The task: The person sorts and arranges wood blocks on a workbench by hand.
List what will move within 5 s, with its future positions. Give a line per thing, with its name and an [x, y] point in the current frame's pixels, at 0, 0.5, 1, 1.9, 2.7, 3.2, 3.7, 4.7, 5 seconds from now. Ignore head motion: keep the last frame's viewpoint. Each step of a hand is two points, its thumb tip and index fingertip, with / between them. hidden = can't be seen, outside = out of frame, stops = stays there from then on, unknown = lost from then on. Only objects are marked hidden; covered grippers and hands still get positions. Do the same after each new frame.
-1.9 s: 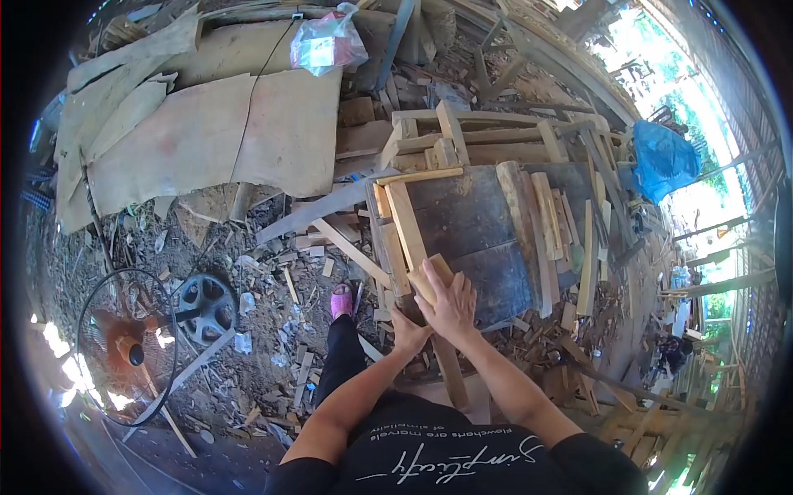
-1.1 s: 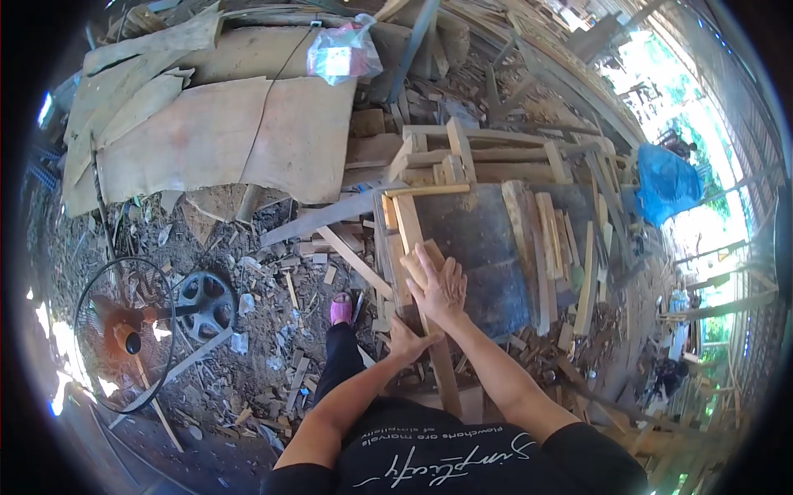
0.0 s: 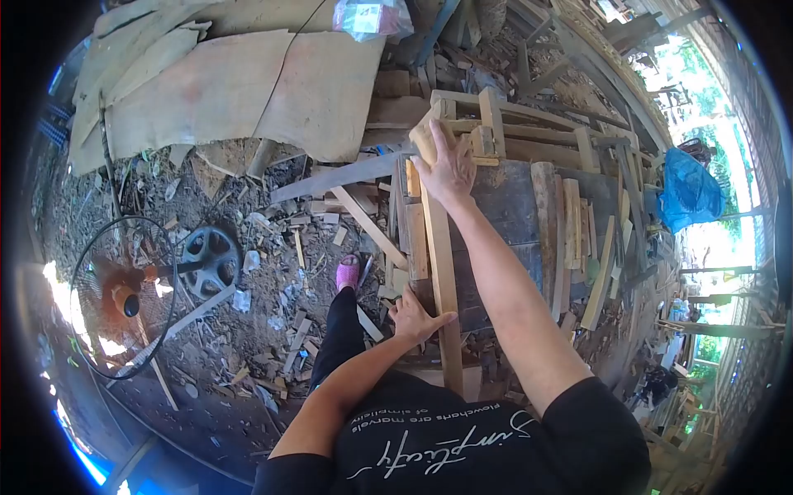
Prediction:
wooden sanding block: [432, 136] [442, 204] [455, 254] [449, 253] [441, 218] [443, 238] [428, 130] [508, 215] [518, 282]
long pale wooden plank: [442, 272] [443, 277] [443, 284] [443, 281] [442, 277] [443, 285] [441, 263] [443, 277] [450, 293]
left hand: [454, 318]/[403, 284] [454, 318]/[403, 286] [456, 322]/[408, 289] [455, 318]/[409, 287] [454, 316]/[407, 284] [454, 319]/[405, 284] [453, 318]/[407, 285] [451, 309]/[405, 279] [466, 254]/[430, 218]
right hand: [417, 159]/[435, 120] [429, 219]/[444, 179] [441, 271]/[457, 233] [436, 275]/[448, 235] [429, 236]/[443, 196] [429, 258]/[443, 219] [416, 155]/[432, 114] [491, 223]/[520, 194] [501, 285]/[532, 265]

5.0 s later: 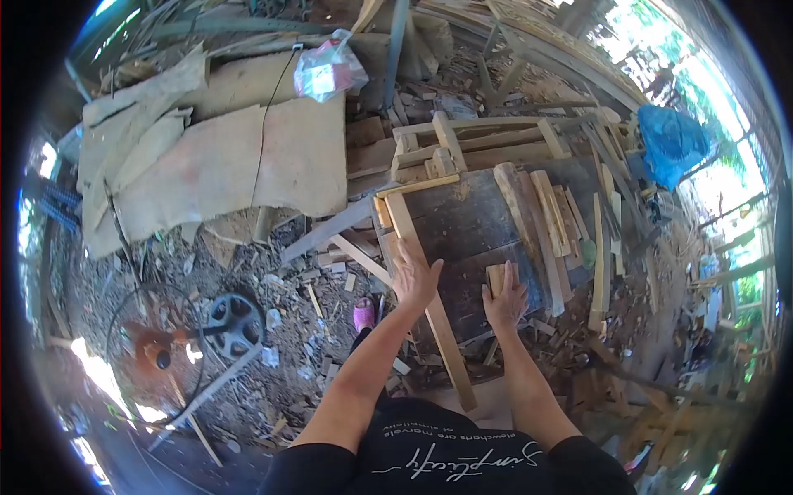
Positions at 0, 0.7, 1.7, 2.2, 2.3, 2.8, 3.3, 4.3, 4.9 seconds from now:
wooden sanding block: [502, 281] [503, 281] [500, 288] [413, 244] [408, 236] [420, 281] [388, 173] [421, 263] [391, 177]
long pale wooden plank: [431, 303] [435, 299] [429, 301] [429, 296] [427, 294] [425, 298] [428, 293] [427, 295] [427, 286]
left hand: [438, 264]/[398, 241] [435, 264]/[422, 238] [447, 341]/[403, 324] stops
right hand: [487, 287]/[510, 261] [487, 288]/[510, 260] [487, 288]/[511, 261] [407, 266]/[406, 230] [404, 256]/[401, 220] [413, 299]/[409, 267] [380, 193]/[383, 157] [414, 285]/[415, 252] [384, 190]/[385, 156]

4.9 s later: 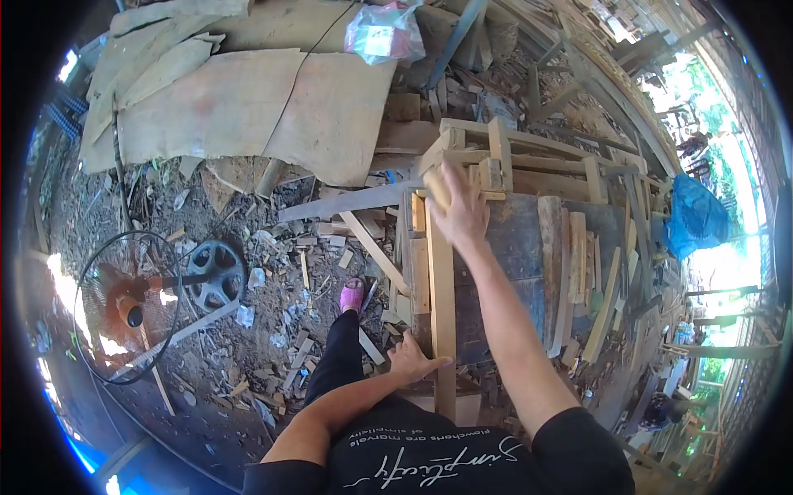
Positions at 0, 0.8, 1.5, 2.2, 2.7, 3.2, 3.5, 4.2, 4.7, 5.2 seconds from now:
wooden sanding block: [446, 183] [445, 208] [450, 175] [440, 164] [449, 268] [501, 222] [519, 315] [519, 314] [518, 316] [506, 327]
long pale wooden plank: [442, 303] [442, 304] [443, 305] [443, 301] [441, 312] [443, 306] [441, 321] [440, 316] [442, 315] [445, 323]
left hand: [449, 363]/[409, 339] [449, 361]/[410, 338] [449, 362]/[410, 337] [449, 362]/[407, 331] [449, 361]/[413, 331] [444, 348]/[407, 309] [443, 343]/[467, 332] [441, 353]/[462, 342] [434, 351]/[458, 343] [449, 363]/[409, 320]
right hand: [433, 194]/[448, 158] [432, 225]/[446, 187] [434, 188]/[453, 155] [429, 178]/[443, 142] [435, 287]/[447, 253] [486, 233]/[512, 202] [501, 319]/[532, 297] [500, 321]/[530, 298] [497, 320]/[531, 296] [489, 335]/[522, 309]

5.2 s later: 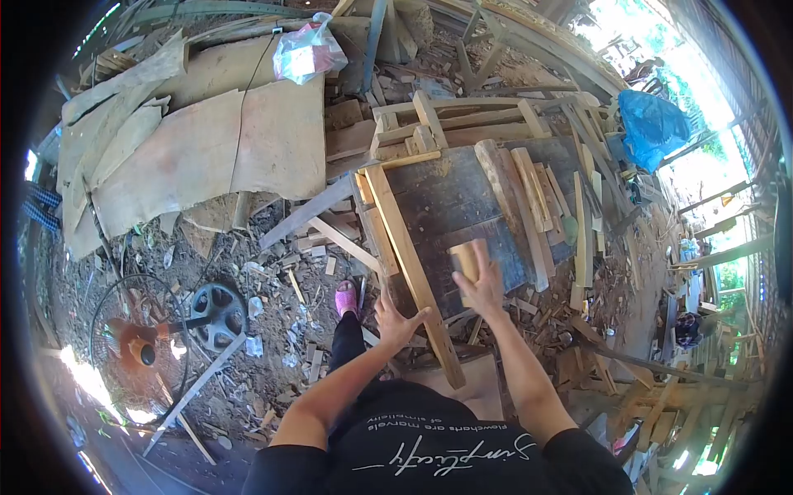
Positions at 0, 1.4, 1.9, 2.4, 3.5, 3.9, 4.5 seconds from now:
wooden sanding block: [470, 261] [366, 143] [396, 209] [402, 208] [401, 199] [403, 192] [382, 142]
long pale wooden plank: [414, 276] [411, 263] [394, 282] [403, 279] [410, 291] [394, 277] [395, 273]
left hand: [429, 313]/[382, 283] [434, 311]/[392, 298] [429, 317]/[395, 289] [434, 312]/[392, 292] [427, 318]/[387, 287] [429, 313]/[393, 292] unknown
right hand: [457, 274]/[479, 240] [358, 162]/[362, 128] [388, 231]/[383, 197] [392, 225]/[387, 191] [389, 221]/[390, 186] [392, 213]/[392, 178] [368, 158]/[371, 125]

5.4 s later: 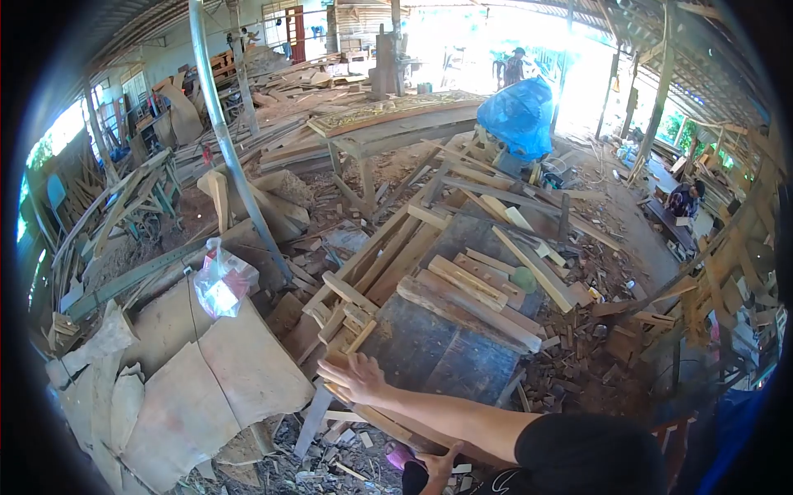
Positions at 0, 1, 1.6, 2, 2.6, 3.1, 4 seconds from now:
wooden sanding block: [338, 372] [410, 410] [343, 379] [401, 412] [416, 339] [473, 350] [473, 350]
long pale wooden plank: [405, 429] [419, 434] [406, 428] [421, 425] [412, 425] [445, 439] [468, 409]
left hand: [461, 442]/[424, 442] [463, 444]/[423, 441] [460, 442]/[420, 439] [461, 443]/[423, 450] [456, 441]/[423, 443] [463, 439]/[432, 435] [434, 477]/[428, 473]
right hand: [339, 387]/[319, 361] [412, 429]/[390, 413] [344, 396]/[324, 371] [402, 432]/[380, 412] [411, 359]/[404, 330] [494, 463]/[495, 437] [518, 472]/[524, 459]

